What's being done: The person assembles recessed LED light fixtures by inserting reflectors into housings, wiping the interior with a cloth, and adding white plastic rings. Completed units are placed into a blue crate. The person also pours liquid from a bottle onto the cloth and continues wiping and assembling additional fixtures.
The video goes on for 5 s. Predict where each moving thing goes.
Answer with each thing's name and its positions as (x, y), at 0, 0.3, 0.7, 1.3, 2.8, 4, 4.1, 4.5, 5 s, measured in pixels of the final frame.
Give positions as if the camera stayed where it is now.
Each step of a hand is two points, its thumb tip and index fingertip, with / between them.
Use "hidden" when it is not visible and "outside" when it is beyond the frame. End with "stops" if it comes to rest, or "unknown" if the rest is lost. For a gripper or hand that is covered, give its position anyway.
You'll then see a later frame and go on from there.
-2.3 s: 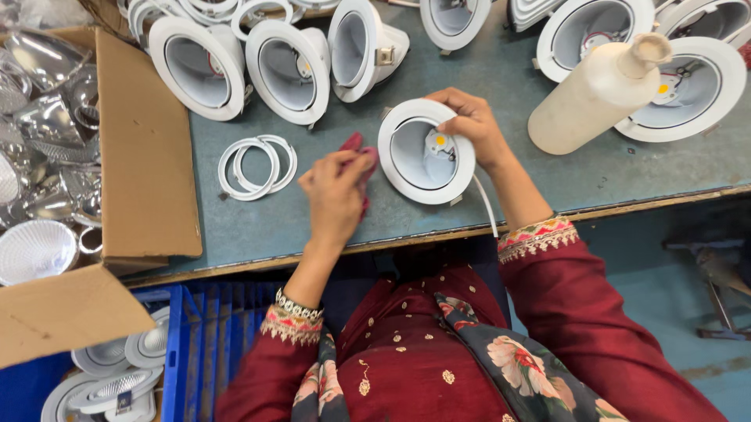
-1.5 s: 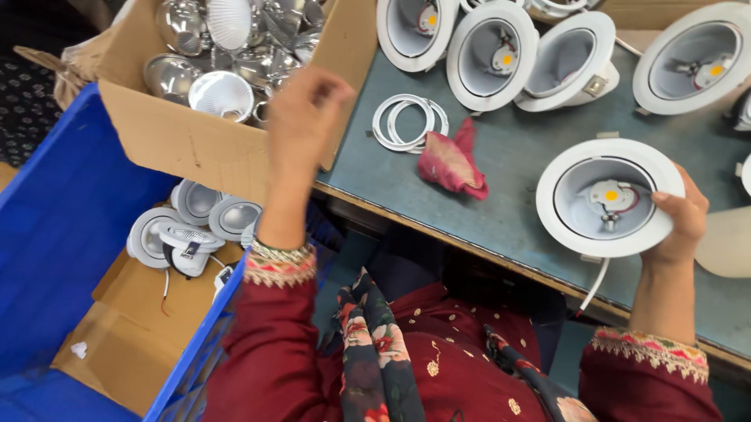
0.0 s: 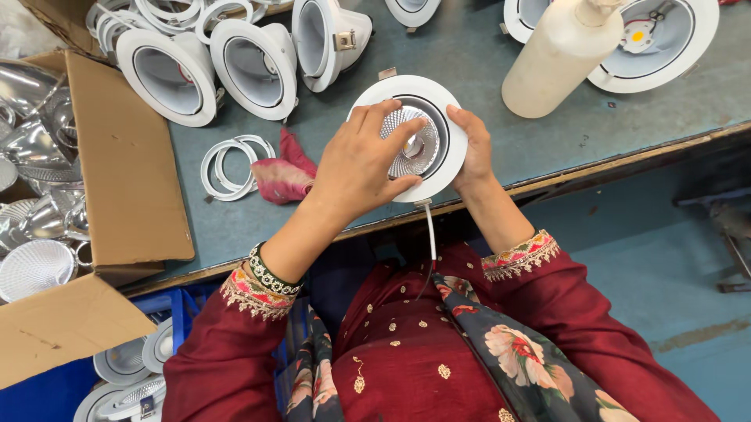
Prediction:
white LED downlight housing: (407, 138) (402, 141) (402, 140) (397, 144) (387, 148) (387, 142) (387, 142) (392, 143) (382, 156)
faceted silver reflector: (410, 141) (408, 139) (405, 138) (401, 143) (385, 147) (386, 143) (386, 143) (391, 143) (381, 157)
white plastic ring: (229, 170) (229, 170) (229, 170) (229, 170) (229, 170) (229, 170) (231, 168) (212, 146) (176, 153)
left hand: (415, 181)/(423, 118) (408, 186)/(426, 129) (408, 187)/(418, 131) (410, 181)/(401, 126) (382, 189)/(395, 143) (243, 171)/(229, 135) (237, 193)/(225, 165) (202, 168)/(192, 161) (123, 136)/(135, 120)
right hand: (455, 109)/(425, 104) (444, 111)/(421, 110) (428, 136)/(419, 107) (441, 115)/(418, 108) (416, 118)/(400, 108) (421, 100)/(400, 101) (419, 101)/(398, 100) (426, 103)/(404, 101) (411, 116)/(392, 109)

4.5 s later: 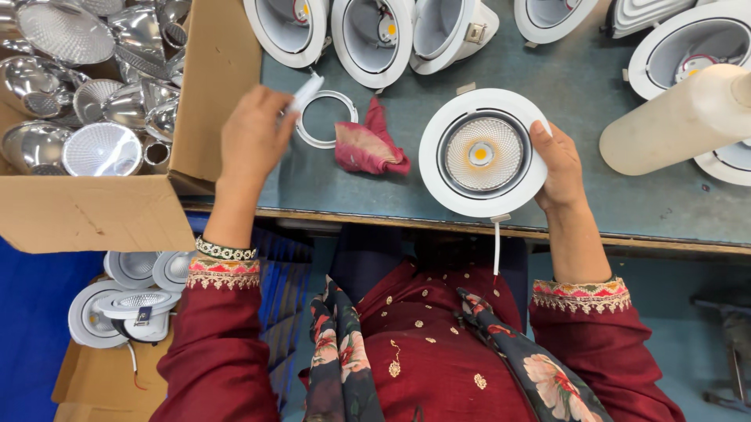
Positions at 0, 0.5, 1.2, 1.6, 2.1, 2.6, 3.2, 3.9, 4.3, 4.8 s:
white LED downlight housing: (485, 152) (470, 162) (478, 154) (492, 140) (525, 138) (515, 160) (521, 163) (523, 164) (526, 167) (523, 156)
faceted silver reflector: (483, 152) (469, 162) (477, 155) (491, 142) (527, 139) (512, 157) (521, 162) (510, 164) (518, 166) (511, 157)
white plastic ring: (303, 96) (268, 92) (293, 165) (297, 159) (526, 103) (544, 149) (543, 157) (538, 159) (537, 162) (543, 150)
left hand: (294, 114)/(288, 104) (239, 58)/(256, 47) (313, 200)/(303, 132) (319, 193)/(293, 126) (542, 153)/(518, 58) (538, 201)/(554, 98) (533, 210)/(558, 116) (542, 210)/(546, 112) (536, 216)/(548, 116) (551, 207)/(547, 112)
right hand: (539, 124)/(512, 115) (519, 132)/(496, 119) (532, 120)/(503, 114) (557, 119)/(525, 112) (530, 178)/(559, 154) (490, 224)/(497, 193) (501, 180)/(528, 133) (501, 185)/(515, 149) (503, 181)/(517, 138) (489, 186)/(500, 165)

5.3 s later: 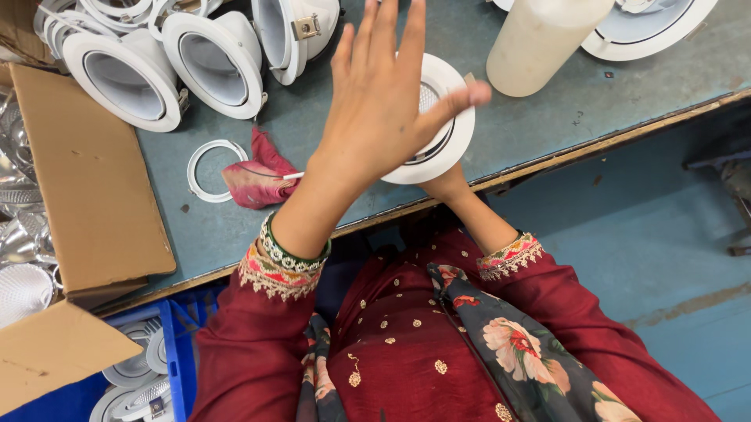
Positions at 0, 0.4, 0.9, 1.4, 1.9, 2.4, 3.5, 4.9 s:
white LED downlight housing: (413, 118) (409, 122) (413, 121) (416, 116) (418, 117) (405, 130) (394, 172) outside
faceted silver reflector: (427, 101) (417, 120) (420, 119) hidden hidden hidden (387, 168) outside
white plastic ring: (429, 113) (411, 118) (415, 116) (419, 117) (421, 117) (406, 130) (389, 171) outside
left hand: (472, 103)/(412, 5) (443, 153)/(416, 74) (447, 151)/(430, 79) (499, 83)/(444, 3) (495, 81)/(443, 4) (471, 131)/(442, 64) (408, 188)/(387, 106) outside
right hand: (397, 159)/(405, 121) (407, 164)/(409, 142) (405, 163)/(409, 138) (398, 157)/(417, 111) (397, 160)/(416, 109) (397, 166)/(414, 114) (393, 196)/(394, 147) (416, 135)/(418, 116)

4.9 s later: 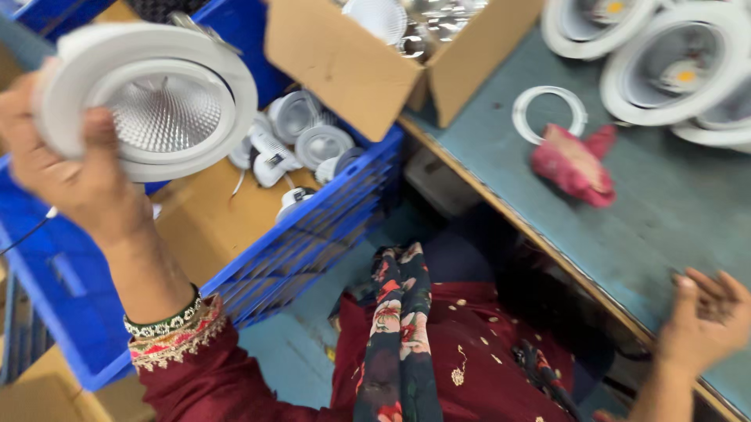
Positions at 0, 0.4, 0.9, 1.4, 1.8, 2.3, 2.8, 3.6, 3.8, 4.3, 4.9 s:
white LED downlight housing: (150, 103) (186, 196) (206, 179) (210, 187) (234, 179) stops
pink-red cloth: (573, 164) (573, 164) (573, 164) (573, 164) (573, 164) (573, 164) (584, 163) (540, 162) (545, 199) (580, 207) (601, 199)
faceted silver reflector: (161, 111) (196, 203) (209, 188) (222, 185) (232, 182) stops
white plastic ring: (158, 111) (196, 203) (209, 188) (222, 185) (232, 182) stops
white LED downlight housing: (718, 115) (718, 115) (718, 115) (718, 115) (718, 115) (718, 115) (718, 115) (718, 115) outside (725, 203) (685, 222)
left hand: (116, 124)/(79, 100) (179, 197)/(179, 180) (199, 178)/(202, 167) (216, 173)/(216, 155) (203, 79)/(176, 72) (514, 128)/(513, 101) (584, 131)/(569, 126) (529, 102)/(539, 113) (552, 148)/(555, 153) (603, 190)/(608, 178) (670, 234)/(724, 228)

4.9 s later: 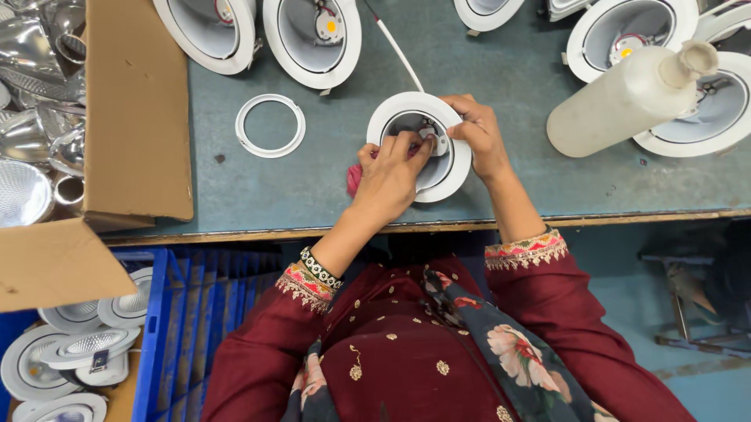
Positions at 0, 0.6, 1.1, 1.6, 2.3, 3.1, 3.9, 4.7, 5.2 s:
pink-red cloth: (356, 179) (353, 141) (350, 138) (350, 146) (346, 148) (345, 147) (343, 143) (344, 156) (345, 154)
left hand: (411, 170)/(433, 140) (408, 158)/(426, 144) (406, 155)/(430, 132) (408, 155)/(420, 136) (409, 156)/(419, 139) (411, 150)/(424, 130) (411, 142)/(417, 132) (413, 127)/(415, 128) (417, 127)/(416, 125)

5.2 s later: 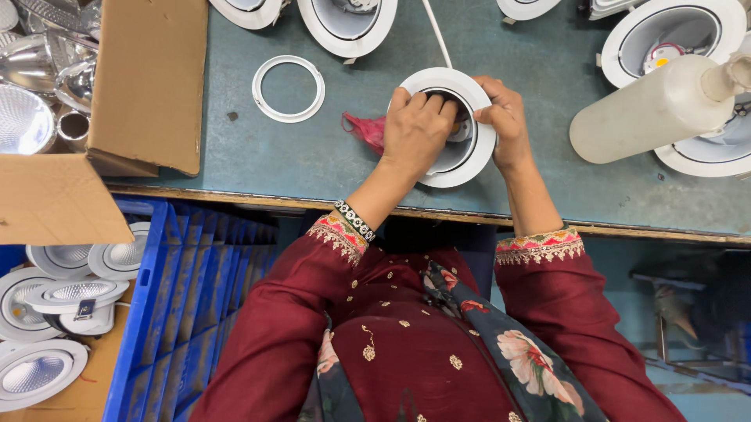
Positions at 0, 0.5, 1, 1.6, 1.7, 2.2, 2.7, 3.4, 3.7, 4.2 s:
pink-red cloth: (368, 131) (411, 121) (367, 140) (370, 143) (370, 144) (367, 146) (407, 169) (362, 147) (366, 129) (369, 138)
left hand: (448, 115)/(448, 112) (405, 125)/(414, 89) (444, 124)/(444, 121) (450, 122)/(439, 115) (450, 121)/(438, 117) (445, 123)/(437, 120) (426, 144)/(422, 134) (439, 157)/(455, 146) (431, 149)/(440, 138) (438, 153)/(451, 137)

